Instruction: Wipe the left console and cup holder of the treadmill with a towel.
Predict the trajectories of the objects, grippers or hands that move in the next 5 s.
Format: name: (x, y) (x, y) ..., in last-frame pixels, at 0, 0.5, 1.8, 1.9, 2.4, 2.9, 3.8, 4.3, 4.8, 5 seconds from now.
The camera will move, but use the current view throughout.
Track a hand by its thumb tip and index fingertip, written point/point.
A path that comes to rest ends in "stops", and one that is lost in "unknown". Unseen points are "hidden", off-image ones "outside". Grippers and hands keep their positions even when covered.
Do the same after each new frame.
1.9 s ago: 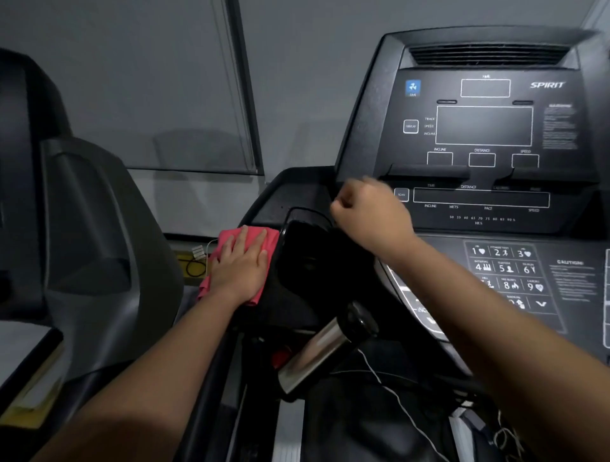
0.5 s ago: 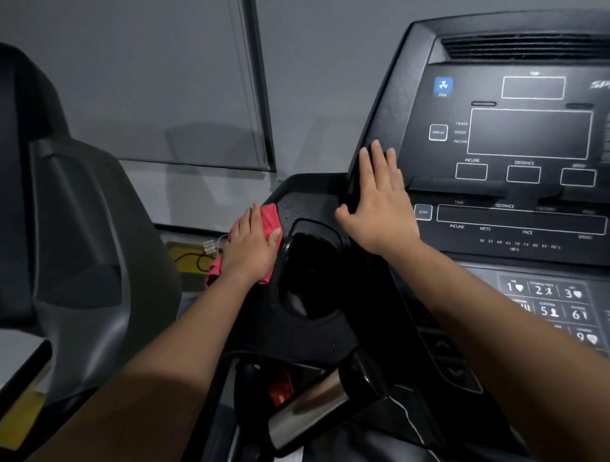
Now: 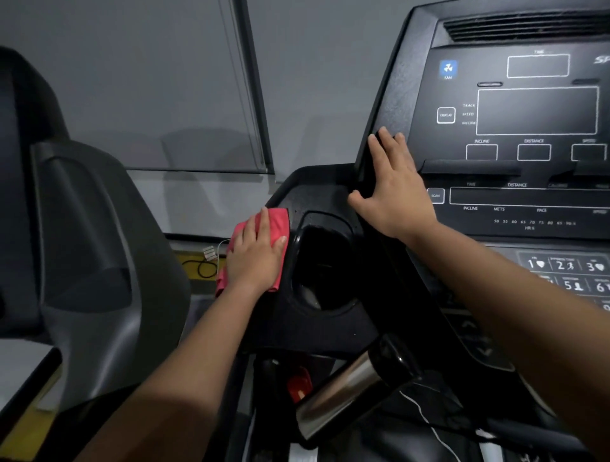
pink towel: (257, 246) (273, 218) (287, 197) (298, 189) (296, 193) (300, 185) (318, 196) (284, 203) (303, 201) (316, 214)
left hand: (280, 233)/(260, 204) (288, 195)/(273, 185) (313, 168)/(299, 174) (329, 173)/(316, 183) (311, 180)/(305, 168) (337, 211)/(334, 185) (330, 235)/(339, 239) (299, 224)/(310, 212) (329, 227)/(339, 219) (331, 245)/(354, 237)
right hand: (352, 188)/(376, 133) (354, 188)/(375, 134) (353, 186)/(372, 133) (354, 182)/(372, 134) (355, 181)/(372, 135) (352, 176)/(371, 134) (353, 178)/(369, 134) (355, 178)/(367, 137) (353, 180)/(364, 138) (353, 181)/(359, 144)

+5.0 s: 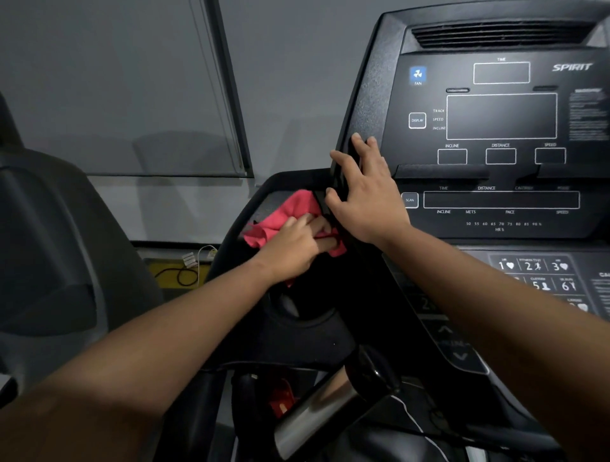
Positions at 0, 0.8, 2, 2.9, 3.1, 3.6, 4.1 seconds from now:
pink towel: (294, 221) (291, 221) (268, 213) (276, 210) (289, 213) (268, 215) (286, 212)
left hand: (310, 251)/(332, 243) (320, 248)/(323, 230) (304, 233)/(303, 208) (319, 227)/(308, 220) (333, 238)/(328, 225) (280, 233)/(289, 222) (301, 240)/(317, 233)

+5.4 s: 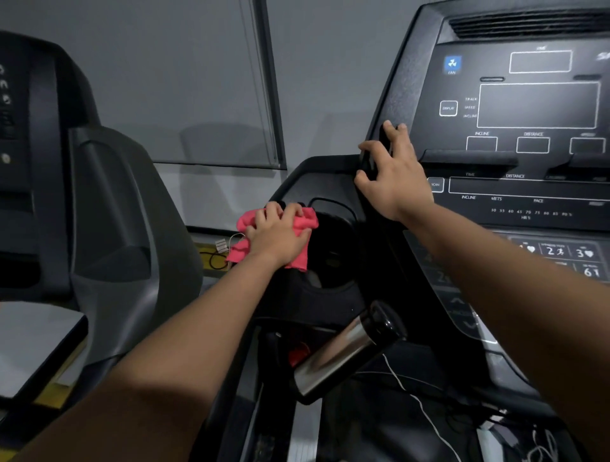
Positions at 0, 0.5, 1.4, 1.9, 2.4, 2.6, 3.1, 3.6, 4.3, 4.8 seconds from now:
pink towel: (274, 235) (272, 239) (305, 288) (343, 282) (342, 282) (336, 285) (340, 291) (341, 285) (341, 273) (314, 295)
left hand: (308, 226)/(299, 214) (305, 233)/(292, 215) (337, 312)/(351, 295) (385, 300)/(378, 283) (375, 281)/(369, 278) (375, 300)/(382, 298) (352, 303)/(376, 287) (363, 263)/(364, 252) (367, 268)/(362, 260) (351, 310)/(359, 298)

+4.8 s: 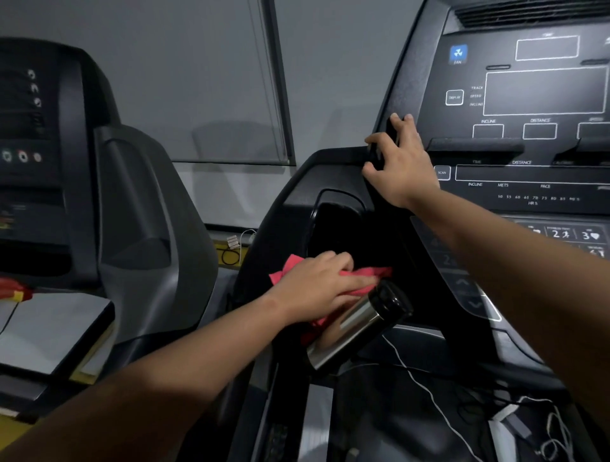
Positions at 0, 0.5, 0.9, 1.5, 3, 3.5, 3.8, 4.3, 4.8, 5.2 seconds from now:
pink towel: (324, 280) (291, 251) (298, 215) (337, 228) (287, 224) (278, 253) (288, 280) (336, 269) (355, 254) (320, 274)
left hand: (359, 293)/(368, 283) (311, 239)/(311, 227) (323, 204)/(316, 197) (365, 204)/(363, 193) (322, 216)/(320, 208) (316, 251)/(311, 251) (335, 277)/(322, 277) (380, 269)/(378, 267) (377, 242)/(377, 236) (359, 262)/(351, 265)

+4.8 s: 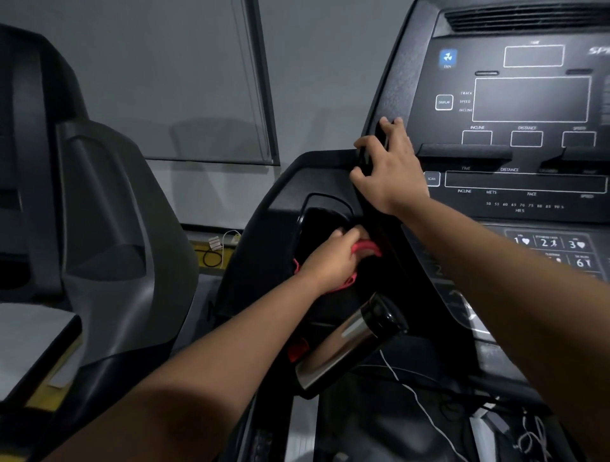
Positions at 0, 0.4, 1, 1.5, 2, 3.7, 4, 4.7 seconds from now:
pink towel: (343, 261) (308, 283) (294, 225) (299, 229) (298, 250) hidden (316, 241) (318, 273)
left hand: (366, 249)/(366, 242) (348, 271)/(340, 273) (317, 247)/(318, 234) (330, 242)/(337, 233) (327, 272)/(320, 270) unknown

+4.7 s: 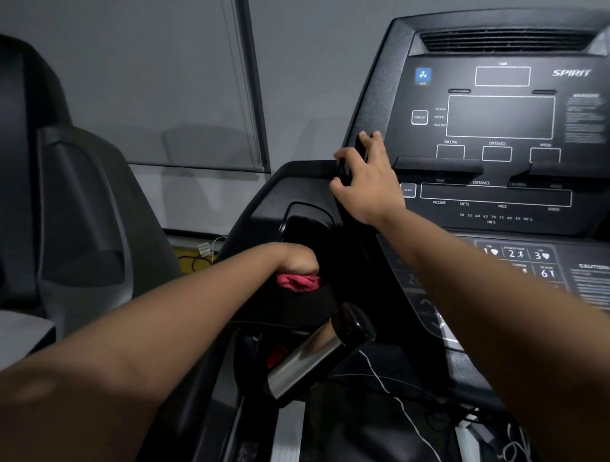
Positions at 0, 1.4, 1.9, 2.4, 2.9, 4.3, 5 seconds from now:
pink towel: (298, 281) (298, 251) (305, 287) (285, 255) (291, 247) (303, 251) (312, 278)
left hand: (313, 273)/(311, 280) (318, 273)/(312, 266) (310, 278)/(310, 274) (316, 272)/(303, 245) (279, 276)/(266, 270) (307, 268)/(299, 264) (317, 275)/(311, 289)

